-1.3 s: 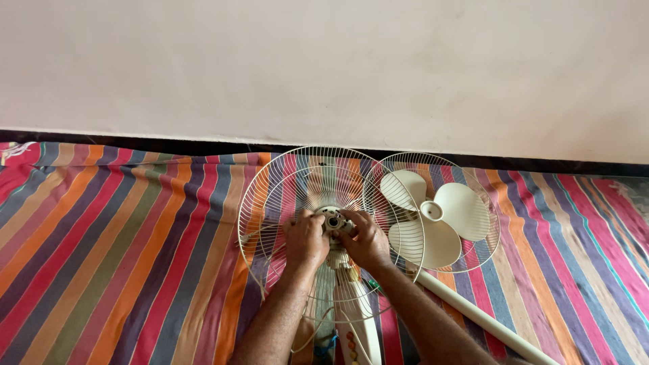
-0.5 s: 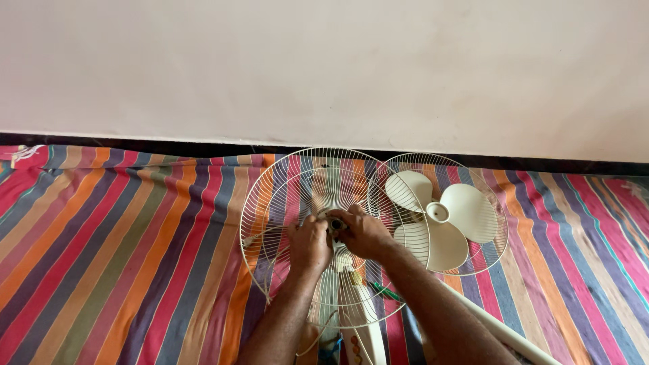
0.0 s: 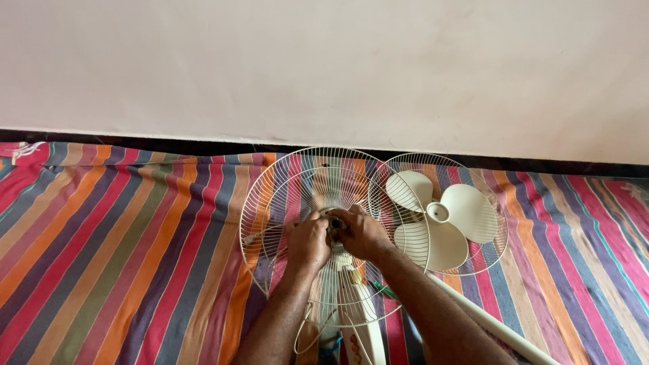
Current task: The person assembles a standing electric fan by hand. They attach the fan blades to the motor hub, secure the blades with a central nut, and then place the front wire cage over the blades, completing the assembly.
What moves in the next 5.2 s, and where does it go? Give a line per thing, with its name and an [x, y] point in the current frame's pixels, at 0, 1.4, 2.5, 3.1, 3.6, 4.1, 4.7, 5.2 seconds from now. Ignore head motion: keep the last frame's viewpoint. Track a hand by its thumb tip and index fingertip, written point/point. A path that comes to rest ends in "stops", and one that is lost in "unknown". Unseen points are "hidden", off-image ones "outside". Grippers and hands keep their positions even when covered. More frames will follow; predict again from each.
white three-blade fan propeller: [438, 212] [438, 212] [438, 212] [438, 212] [434, 213] [489, 169] [348, 207] [346, 212]
left hand: [324, 236]/[328, 230] [317, 272]/[323, 252] [331, 261]/[330, 246] [330, 264]/[329, 249] [333, 265]/[330, 251] [332, 265]/[330, 252] [334, 263]/[334, 251] [325, 267]/[329, 257]
right hand: [334, 230]/[331, 213] [358, 275]/[355, 252] [379, 241]/[375, 230] [451, 228]/[460, 222] [452, 242]/[455, 243] [510, 214]/[503, 209] [401, 229]/[390, 227] [396, 235]/[386, 233]

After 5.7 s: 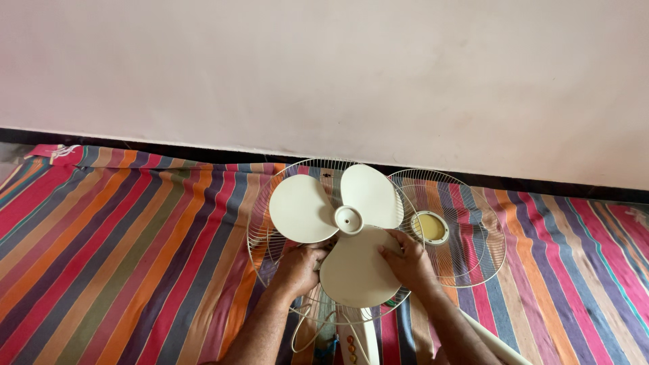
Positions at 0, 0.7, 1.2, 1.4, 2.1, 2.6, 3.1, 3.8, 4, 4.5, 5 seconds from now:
white three-blade fan propeller: [348, 220] [348, 218] [344, 208] [342, 209] [342, 210] [354, 192] [349, 199] [333, 208] [333, 210] [329, 206] [330, 205]
left hand: [327, 270]/[330, 257] [327, 268]/[332, 251] [325, 269]/[334, 252] [321, 271]/[333, 253] [324, 266]/[335, 234] [327, 264]/[334, 248] [327, 264]/[335, 247] [324, 266]/[333, 251] [326, 261]/[335, 249] [327, 257]/[334, 248] [320, 265]/[333, 246]
right hand: [380, 247]/[386, 231] [342, 236]/[351, 204] [344, 225]/[347, 194] [343, 227]/[348, 194] [345, 227]/[350, 196] [365, 193]/[359, 188] [363, 207]/[360, 183] [348, 218]/[346, 193] [352, 212]/[348, 192] [348, 208]/[343, 188] [346, 214]/[343, 188]

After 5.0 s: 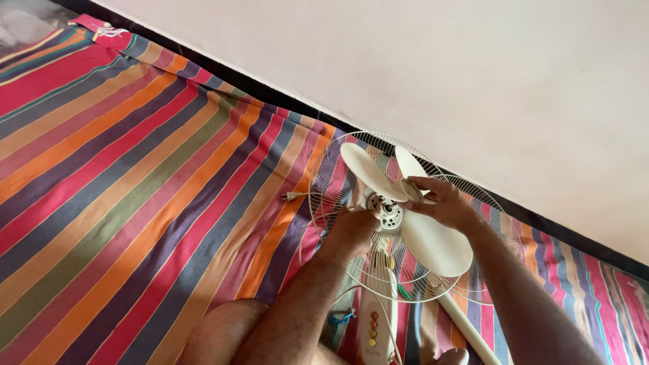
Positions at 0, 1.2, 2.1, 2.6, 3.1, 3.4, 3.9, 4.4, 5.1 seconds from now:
white three-blade fan propeller: [409, 192] [411, 199] [408, 204] [404, 206] [400, 208] [400, 209] [401, 204] [400, 214] [404, 207]
fan body with rear wire cage: [384, 213] [394, 212] [398, 219] [395, 221] [394, 220] [396, 222] [398, 217] [400, 225] [399, 218]
left hand: [359, 246]/[376, 232] [380, 238]/[383, 219] [320, 195]/[322, 185] [311, 197]/[306, 193] [309, 199]/[307, 190] [309, 198]/[307, 190] [311, 195]/[306, 184] stops
right hand: [407, 206]/[408, 180] [395, 210]/[414, 189] [394, 221]/[409, 188] [393, 224]/[406, 190] [388, 227]/[403, 192] [388, 229]/[402, 193] [389, 223]/[406, 189] [400, 239]/[400, 196] [386, 219]/[404, 192]

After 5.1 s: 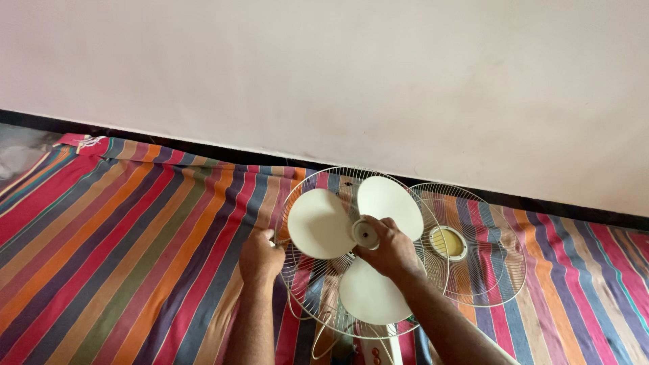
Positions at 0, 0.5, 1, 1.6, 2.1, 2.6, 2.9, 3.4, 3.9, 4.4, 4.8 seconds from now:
small white blade nut: hidden hidden [276, 238] [272, 237] [273, 239] [272, 238] [305, 235] [364, 231] [367, 235] stops
left hand: [279, 247]/[270, 231] [283, 243]/[276, 228] [282, 242]/[279, 229] [278, 243]/[278, 234] [278, 243]/[275, 231] [280, 241]/[274, 233] [318, 221]/[317, 217] [368, 239]/[366, 218] [371, 242]/[367, 224] [363, 246]/[356, 228] [364, 240]/[359, 223]
right hand: [351, 251]/[363, 219] [353, 251]/[366, 222] [356, 246]/[371, 221] [406, 247]/[394, 248] [402, 248]/[378, 252] [387, 265]/[384, 260] stops

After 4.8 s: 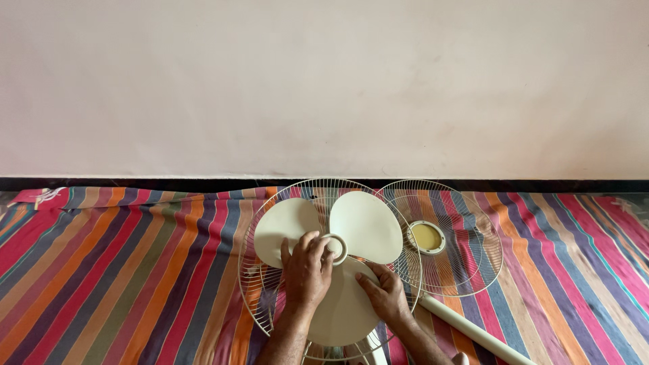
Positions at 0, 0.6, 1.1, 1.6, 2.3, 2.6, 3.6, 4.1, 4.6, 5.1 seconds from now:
left hand: [333, 251]/[325, 235] [257, 266]/[242, 261] [256, 285]/[244, 281] [253, 286]/[241, 276] [250, 281]/[242, 279] [251, 285]/[244, 282] [252, 278]/[231, 263] [266, 277]/[255, 275] [265, 254]/[257, 250] [262, 285]/[252, 278]
right hand: [360, 275]/[358, 266] [360, 275]/[358, 265] [361, 285]/[363, 268] [389, 270]/[411, 242] [377, 224]/[374, 212] [409, 243]/[410, 254] [403, 261]/[411, 243] [404, 261]/[410, 243] [406, 278]/[412, 265] [398, 239]/[399, 232]

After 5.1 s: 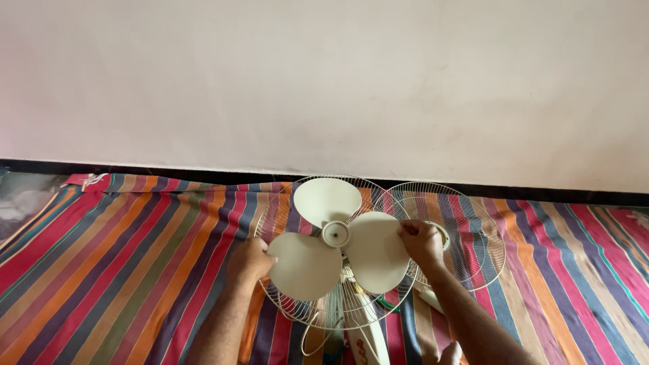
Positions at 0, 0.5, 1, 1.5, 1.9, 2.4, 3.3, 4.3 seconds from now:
left hand: [275, 259]/[267, 253] [278, 259]/[270, 249] [278, 244]/[267, 232] [331, 249]/[317, 233] [335, 243]/[322, 230] [295, 240]/[281, 228] [267, 245]/[262, 233] [264, 248]/[257, 236]
right hand: [400, 229]/[402, 223] [400, 230]/[405, 221] [385, 257]/[395, 235] [394, 257]/[403, 235] [395, 256]/[406, 250] [389, 258]/[393, 243] [397, 266]/[400, 268] [395, 248]/[398, 230]

